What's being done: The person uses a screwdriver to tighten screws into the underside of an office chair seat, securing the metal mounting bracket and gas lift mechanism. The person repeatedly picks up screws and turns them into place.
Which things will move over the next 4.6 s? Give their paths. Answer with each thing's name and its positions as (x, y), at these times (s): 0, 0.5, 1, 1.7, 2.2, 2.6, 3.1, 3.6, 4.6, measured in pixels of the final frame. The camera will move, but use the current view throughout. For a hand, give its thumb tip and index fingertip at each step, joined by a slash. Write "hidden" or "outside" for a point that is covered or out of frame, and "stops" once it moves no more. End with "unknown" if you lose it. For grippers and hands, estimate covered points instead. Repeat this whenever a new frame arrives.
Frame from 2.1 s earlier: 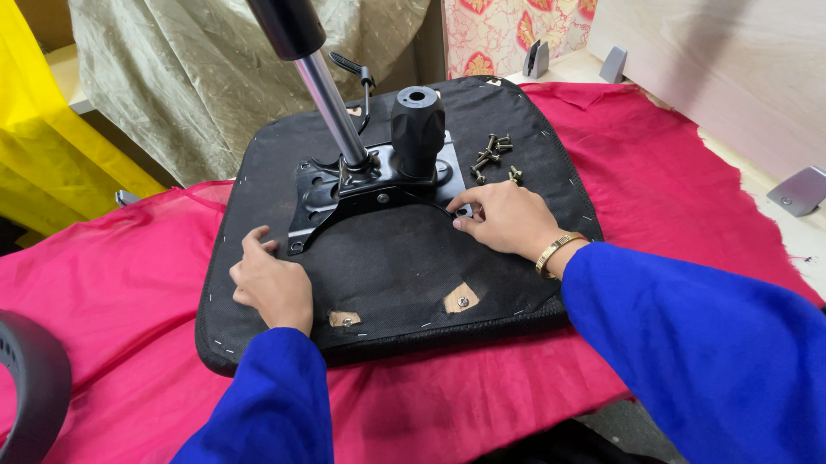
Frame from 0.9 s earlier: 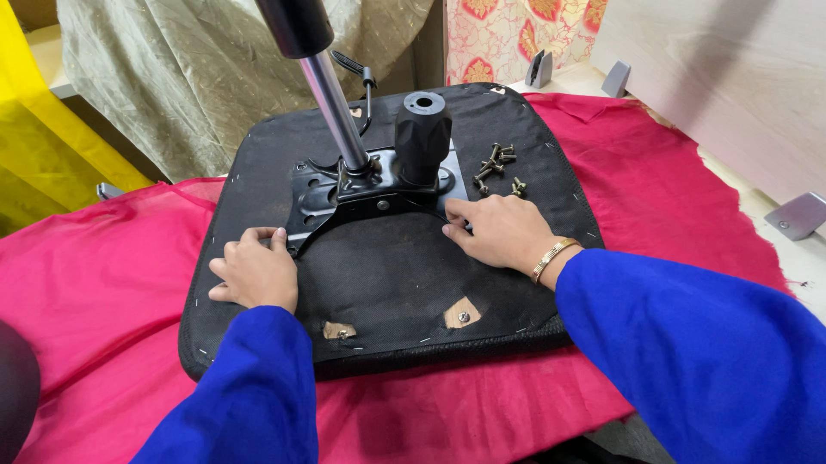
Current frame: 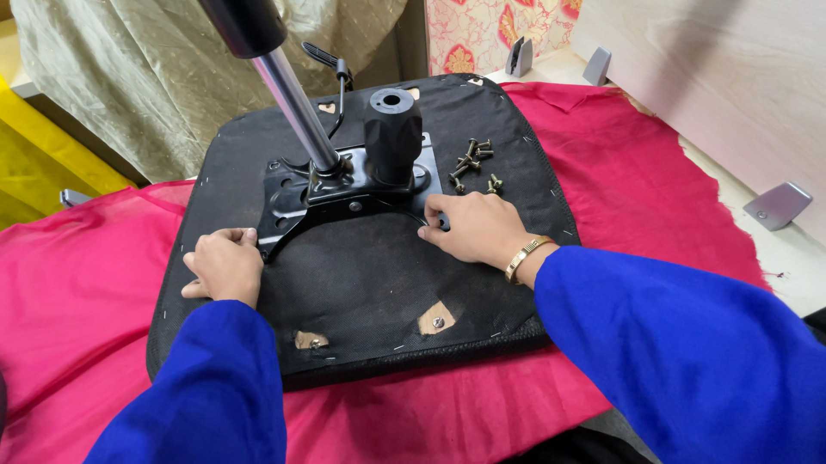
right hand: (421, 233)/(437, 224) (421, 236)/(448, 221) (421, 233)/(430, 220) (426, 238)/(439, 223) (427, 238)/(446, 203) stops

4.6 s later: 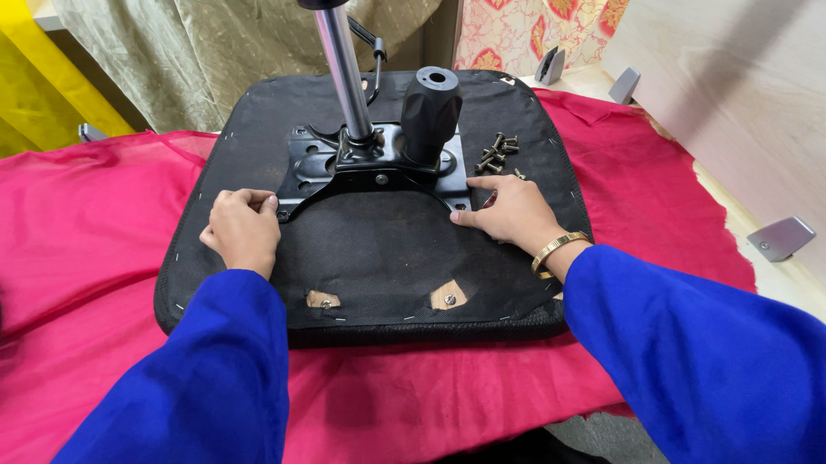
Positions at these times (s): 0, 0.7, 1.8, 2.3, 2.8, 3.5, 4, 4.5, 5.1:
black metal mounting bracket with gas lift: (378, 164) (381, 162) (400, 154) stops
metal screw: hidden hidden hidden hidden (504, 149) (473, 121) (456, 124) (458, 133) (461, 128)
left hand: (273, 200)/(272, 199) (276, 192)/(270, 199) (423, 163)/(364, 145) (423, 163)/(367, 145) (423, 160)/(366, 145) (420, 167)/(363, 146) stops
right hand: (454, 220)/(472, 184) (460, 218)/(474, 183) (495, 219)/(486, 183) (522, 143)/(514, 124) (505, 165)/(497, 147) (479, 115)/(477, 114) (461, 126)/(456, 118) (462, 129)/(454, 99) (458, 118)/(452, 103)

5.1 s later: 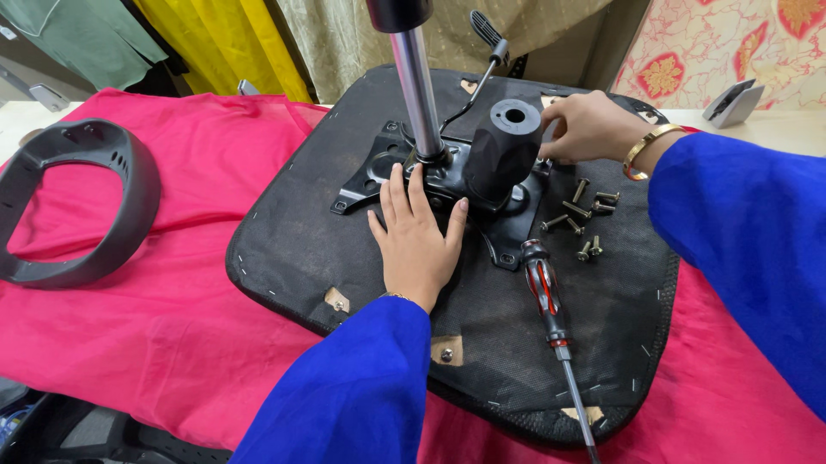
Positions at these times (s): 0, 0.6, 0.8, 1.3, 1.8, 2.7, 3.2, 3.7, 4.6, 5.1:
red and black screwdriver: (556, 338) (556, 338) (569, 332) (575, 317) (690, 59) (621, 50) (620, 51) (599, 49) (574, 52) (579, 57)
left hand: (463, 203)/(413, 167) (467, 203)/(418, 167) (463, 198)/(432, 166) (507, 70)/(517, 74) (546, 122)/(534, 125) (539, 109)/(535, 129) (540, 108)/(536, 128) (544, 102)/(544, 97) (602, 68)/(551, 40) (589, 74)/(558, 52)
right hand: (542, 154)/(544, 135) (531, 191)/(565, 198) (515, 259)/(551, 240) (549, 274)/(558, 242) (733, 11)/outside (618, 29)/outside (616, 31)/outside (590, 12)/outside outside outside

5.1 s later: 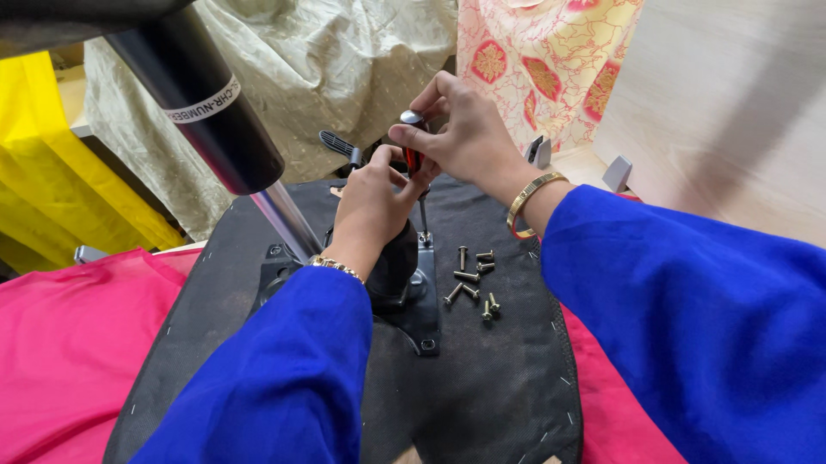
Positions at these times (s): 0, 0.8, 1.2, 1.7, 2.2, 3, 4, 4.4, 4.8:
black metal mounting bracket with gas lift: (385, 299) (385, 299) (348, 293) (348, 293) (297, 293) stops
red and black screwdriver: (417, 174) (419, 173) (416, 177) (419, 182) (419, 177) (405, 153) (398, 162) stops
left hand: (431, 176)/(401, 161) (404, 172)/(391, 151) (264, 89)/(201, 83) (263, 102)/(216, 83) (374, 168)/(374, 145) (424, 156)/(399, 127) (419, 155)/(387, 117) (415, 152)/(386, 123) (417, 159)/(403, 129)
right hand: (394, 128)/(417, 104) (409, 135)/(415, 114) (402, 138)/(408, 119) (403, 138)/(408, 118) (412, 121)/(403, 107) (402, 116)/(407, 102) (387, 138)/(397, 102) (415, 149)/(404, 93) (393, 143)/(387, 114)

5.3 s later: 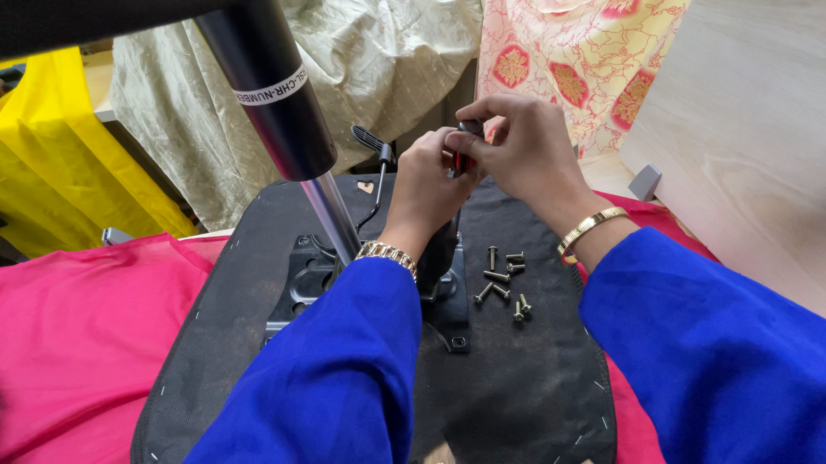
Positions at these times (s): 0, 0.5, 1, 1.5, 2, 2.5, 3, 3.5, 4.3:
left hand: (485, 161)/(469, 140) (490, 159)/(469, 150) (488, 161)/(468, 148) (480, 158)/(465, 140) (481, 160)/(459, 144) (481, 155)/(458, 132) (479, 153)/(465, 130) (431, 116)/(447, 127) (446, 119)/(450, 139)
right hand: (454, 140)/(465, 113) (467, 133)/(467, 115) (464, 135)/(461, 114) (456, 132)/(445, 113) (454, 131)/(442, 116) (458, 134)/(445, 118) (469, 121)/(454, 111) (472, 117)/(468, 112) (464, 126)/(470, 118)

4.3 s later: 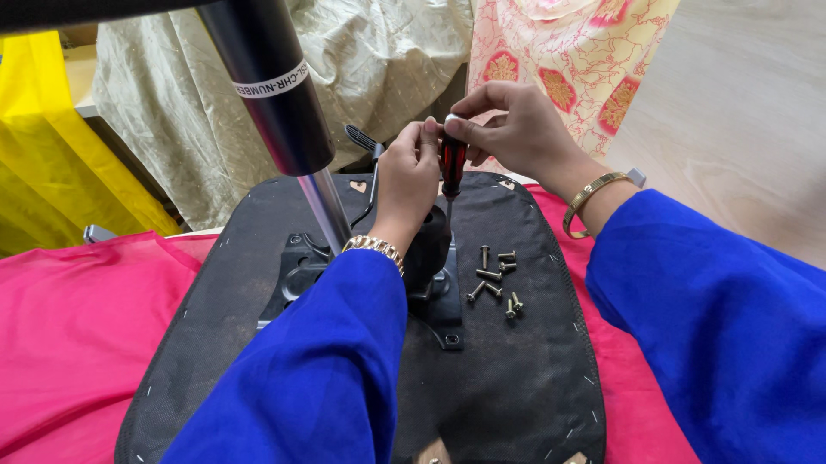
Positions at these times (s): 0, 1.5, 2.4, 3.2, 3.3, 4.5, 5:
left hand: (435, 118)/(439, 138) (439, 120)/(431, 98) (459, 113)/(449, 96) (446, 107)/(439, 100) (439, 107)/(434, 103) (449, 107)/(447, 103) (451, 114)/(437, 108)
right hand: (453, 125)/(458, 118) (464, 304)/(462, 288) (463, 304)/(460, 298) (459, 320)/(460, 299) (459, 321)/(460, 299) (458, 323)/(463, 313) (459, 322)/(464, 312)

